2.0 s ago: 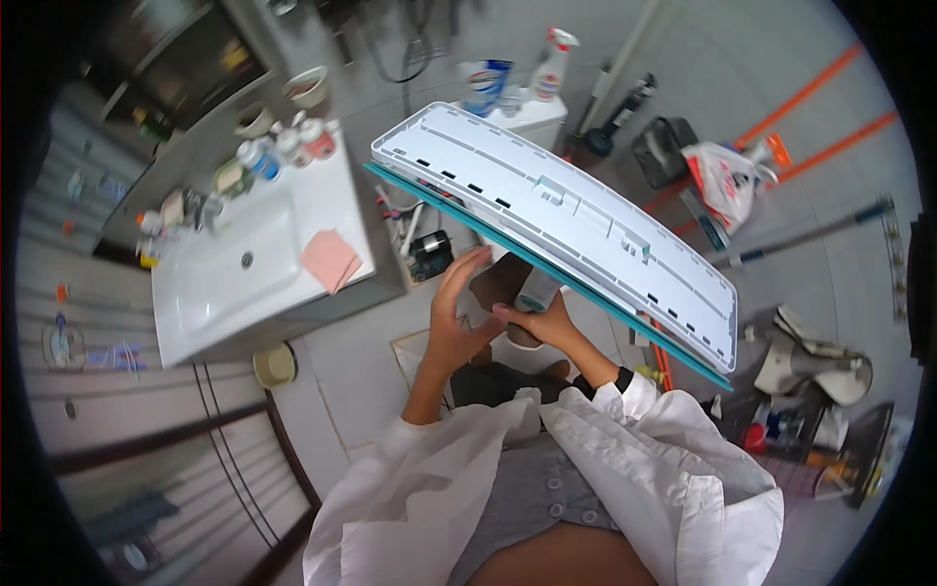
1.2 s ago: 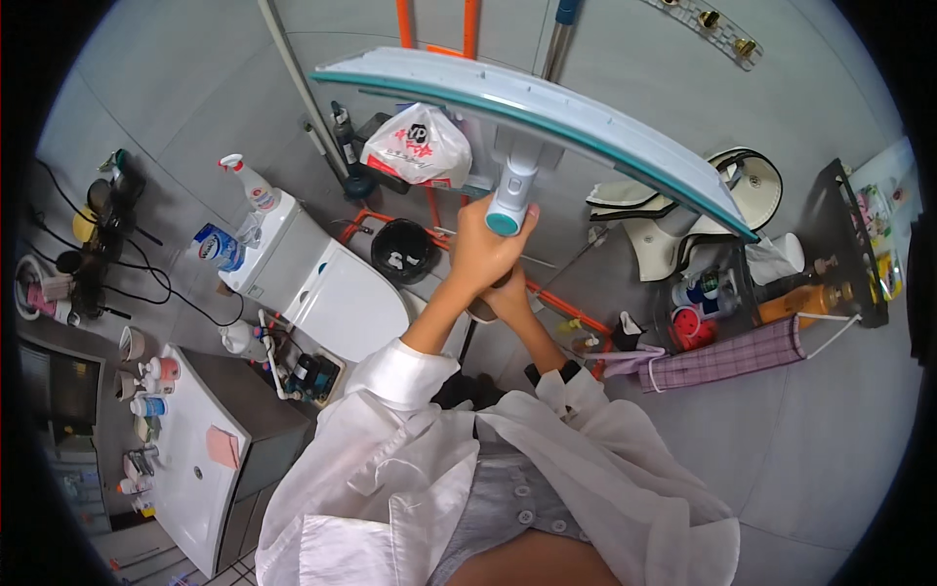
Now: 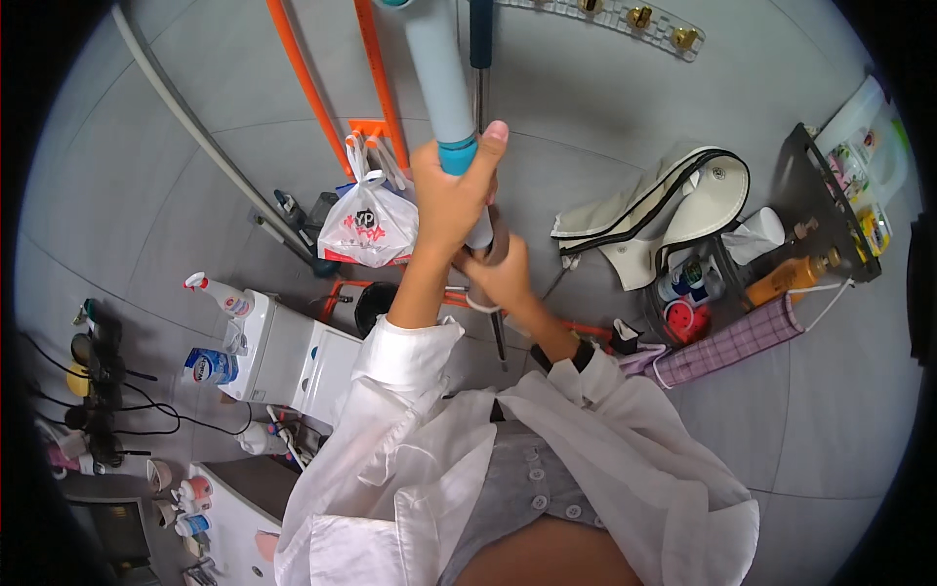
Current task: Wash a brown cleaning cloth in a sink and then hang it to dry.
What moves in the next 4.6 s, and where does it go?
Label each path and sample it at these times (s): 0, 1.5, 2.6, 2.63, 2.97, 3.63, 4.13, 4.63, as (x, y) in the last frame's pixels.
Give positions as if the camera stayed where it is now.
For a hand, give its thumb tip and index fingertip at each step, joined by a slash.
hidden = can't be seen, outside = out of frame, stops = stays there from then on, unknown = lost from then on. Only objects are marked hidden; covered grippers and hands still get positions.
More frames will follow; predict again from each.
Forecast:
white and teal flat mop: (451, 125) (351, 252) (416, 313) (414, 313) (425, 303) (403, 327) (336, 303) (318, 322)
brown cleaning cloth: (493, 246) (464, 262) (539, 281) (545, 282) (454, 286) (563, 300) (485, 282) (507, 291)
left hand: (505, 129)/(487, 170) (399, 225)/(426, 257) (309, 288)/(355, 332) (310, 287)/(355, 331) (357, 259)/(384, 304) (216, 306)/(244, 347) (391, 258)/(415, 310) (392, 274)/(409, 325)
right hand: (453, 257)/(473, 236) (460, 291)/(478, 277) (523, 302)/(533, 282) (530, 303)/(539, 283) (454, 316)/(472, 294) (563, 320)/(573, 296) (496, 305)/(509, 282) (503, 325)/(509, 292)

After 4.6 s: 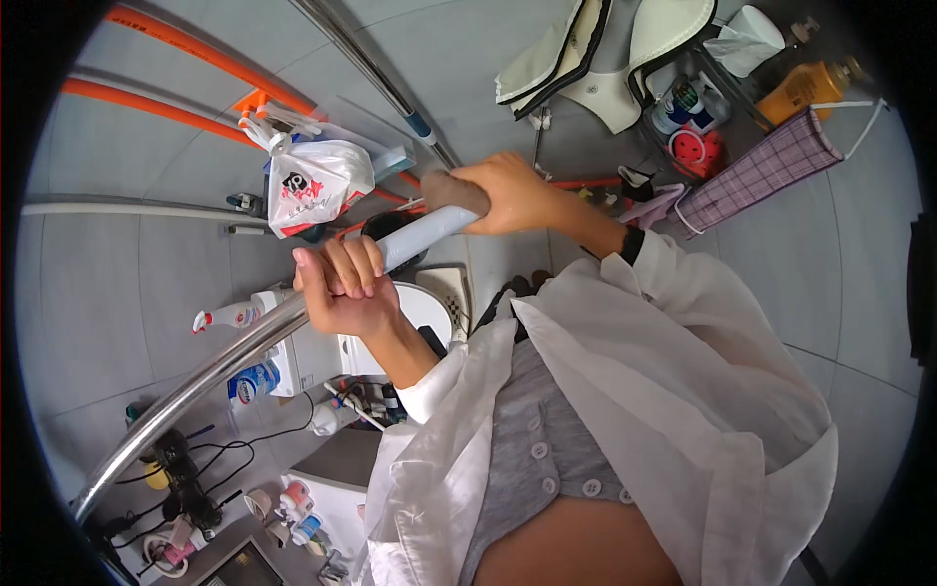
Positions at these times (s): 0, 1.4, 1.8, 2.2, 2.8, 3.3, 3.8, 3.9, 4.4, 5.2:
white and teal flat mop: (256, 338) (335, 275) (364, 265) (259, 301) (235, 295) (210, 225) (278, 192) (304, 163) (495, 101) (467, 114)
brown cleaning cloth: (454, 192) (461, 215) (527, 208) (397, 214) (397, 222) (397, 208) (402, 192) (421, 183) (393, 136) (429, 102)
left hand: (286, 259)/(330, 300) (220, 276)/(266, 310) (235, 259)/(282, 294) (271, 238)/(298, 272) (246, 260)/(270, 282) (330, 188)/(338, 221) (352, 176)/(361, 179) (377, 161)/(379, 161) (450, 186)/(397, 137) (493, 166)/(486, 156)
right hand: (465, 231)/(457, 192) (473, 242)/(478, 211) (522, 225)/(519, 195) (425, 238)/(420, 199) (411, 249)/(416, 221) (396, 246)/(397, 210) (401, 228)/(400, 190) (405, 219)/(401, 176) (421, 156)/(421, 106) (458, 136)/(466, 87)

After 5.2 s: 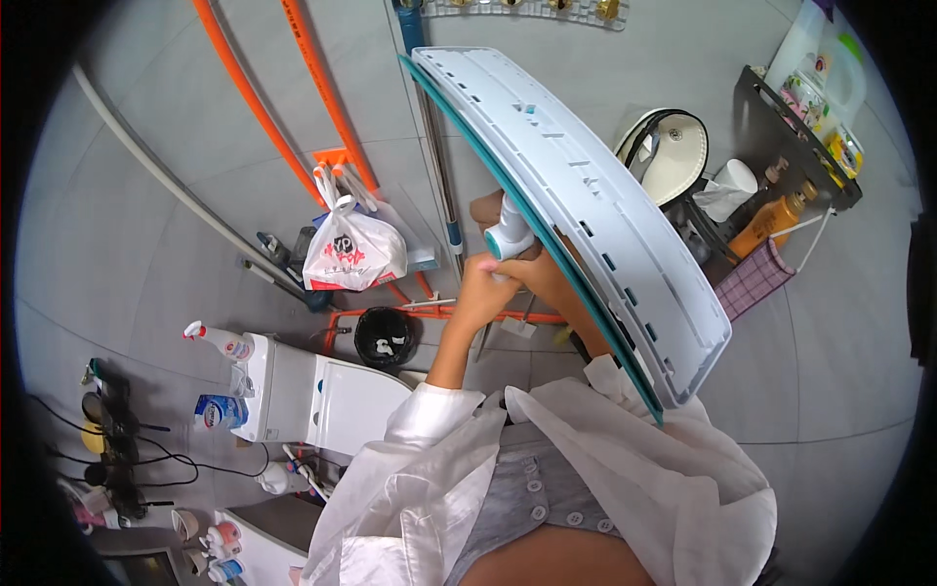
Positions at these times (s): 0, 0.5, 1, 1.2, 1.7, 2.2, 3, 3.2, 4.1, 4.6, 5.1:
white and teal flat mop: (512, 231) (536, 253) (582, 291) (607, 321) (653, 405) (685, 434) (713, 426) (712, 423) (755, 419) stops
brown cleaning cloth: (489, 214) (524, 233) (594, 320) (613, 345) (651, 430) (685, 458) (682, 466) (685, 459) (710, 345) (573, 189) (666, 15)
left hand: (521, 276)/(517, 267) (550, 293)/(545, 281) (578, 318)/(570, 309) (593, 344)/(592, 332) (626, 412)/(644, 400) (659, 437)/(674, 427) (696, 436)/(700, 428) (691, 434)/(703, 421) (699, 319)/(706, 321) (571, 187)/(567, 182) (545, 3)/outside
right hand: (503, 246)/(518, 210) (544, 272)/(566, 240) (569, 314)/(593, 284) (581, 335)/(618, 309) (638, 408)/(663, 403) (680, 437)/(696, 441) (677, 461)/(683, 468) (679, 455)/(688, 459) (734, 351)/(720, 331) (580, 181)/(583, 167) (645, 0)/(658, 2)

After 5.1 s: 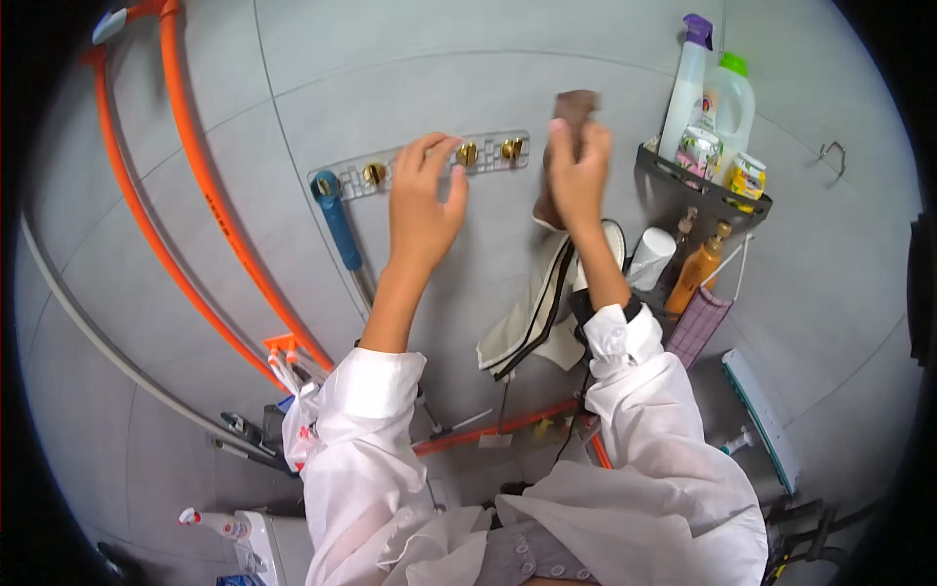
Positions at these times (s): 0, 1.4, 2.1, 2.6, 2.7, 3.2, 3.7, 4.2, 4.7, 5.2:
brown cleaning cloth: (568, 139) (490, 161) (530, 165) (534, 172) (522, 148) (493, 145) (538, 184) (482, 187) (491, 169) (486, 163)
left hand: (461, 169)/(458, 146) (454, 180)/(459, 157) (476, 184)/(467, 141) (488, 190)/(474, 143) (488, 191)/(474, 144) (479, 193)/(465, 144) (471, 194)/(466, 143) (467, 198)/(467, 147) (473, 174)/(468, 146) (469, 172)/(463, 146)
right hand: (548, 133)/(558, 126) (490, 147)/(502, 133) (533, 152)/(523, 124) (539, 144)/(543, 125) (521, 125)/(515, 106) (509, 155)/(497, 126) (557, 165)/(576, 142) (482, 215)/(486, 175) (483, 193)/(494, 153) (485, 180)/(489, 144)

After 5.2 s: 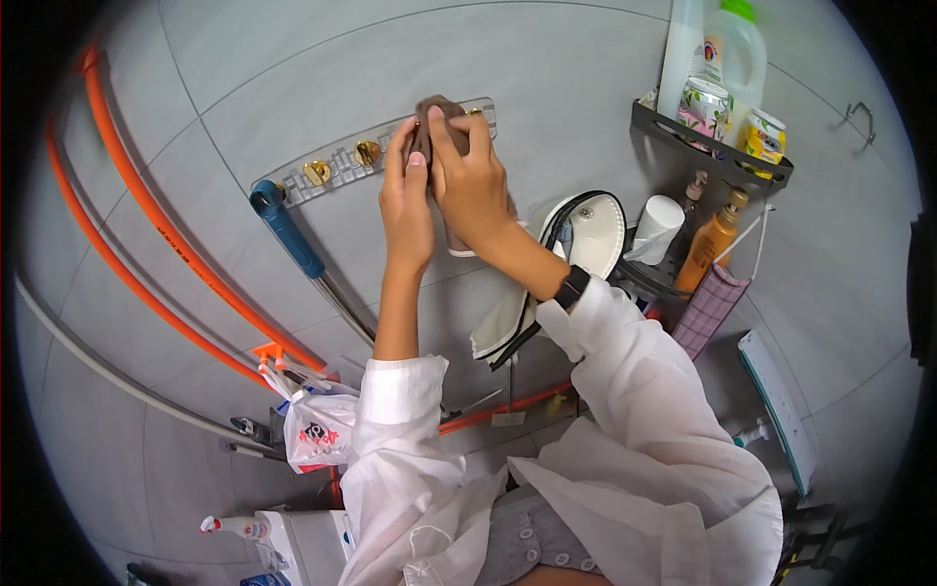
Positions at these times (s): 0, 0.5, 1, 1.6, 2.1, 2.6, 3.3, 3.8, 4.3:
brown cleaning cloth: (442, 139) (473, 176) (493, 167) (471, 193) (407, 264) (400, 154) (441, 140) (423, 187) (433, 172)
left hand: (418, 154)/(413, 124) (426, 156)/(414, 125) (428, 152)/(415, 123) (441, 161)/(410, 126) (404, 188)/(405, 130) (357, 185)/(347, 140) (386, 154)/(384, 136) (377, 165)/(379, 136) (379, 163)/(381, 137)
right hand: (444, 159)/(441, 117) (479, 175)/(484, 144) (487, 170)/(483, 151) (477, 179)/(476, 157) (401, 224)/(395, 202) (421, 164)/(389, 129) (443, 98)/(437, 62) (418, 151)/(406, 117) (455, 137)/(478, 108)

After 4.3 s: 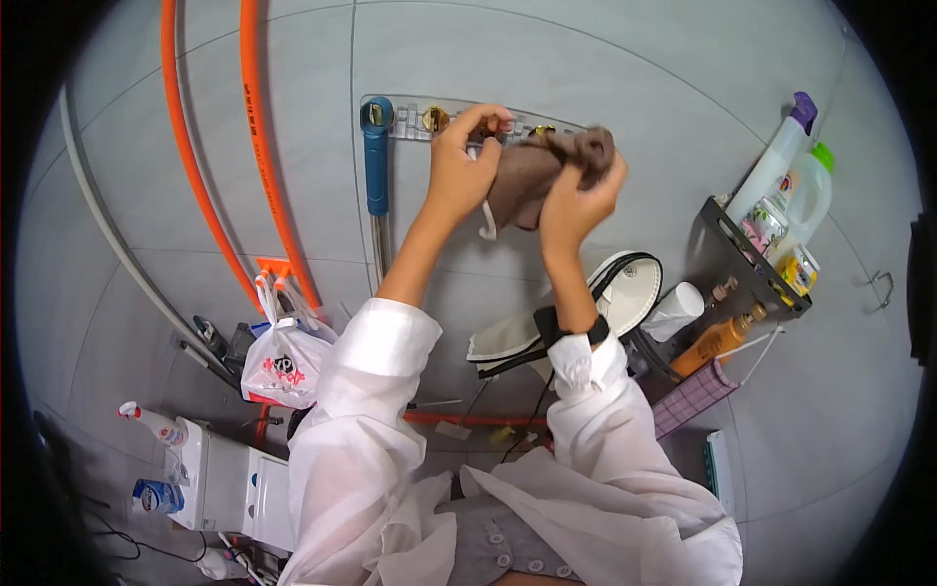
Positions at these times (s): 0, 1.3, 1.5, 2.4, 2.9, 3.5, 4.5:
brown cleaning cloth: (534, 173) (497, 187) (495, 193) (529, 145) (529, 153) (495, 130) (483, 170)
left hand: (489, 140)/(505, 119) (494, 144)/(499, 143) (495, 146)/(501, 148) (495, 152)/(498, 155) (498, 151)/(504, 154) (460, 120)/(462, 99) (452, 203)/(436, 165)
right hand: (569, 153)/(598, 139) (509, 172)/(524, 136) (502, 167)/(528, 133) (543, 133)/(561, 94) (538, 112)/(566, 91) (501, 120)/(536, 84) (525, 111)/(540, 111)

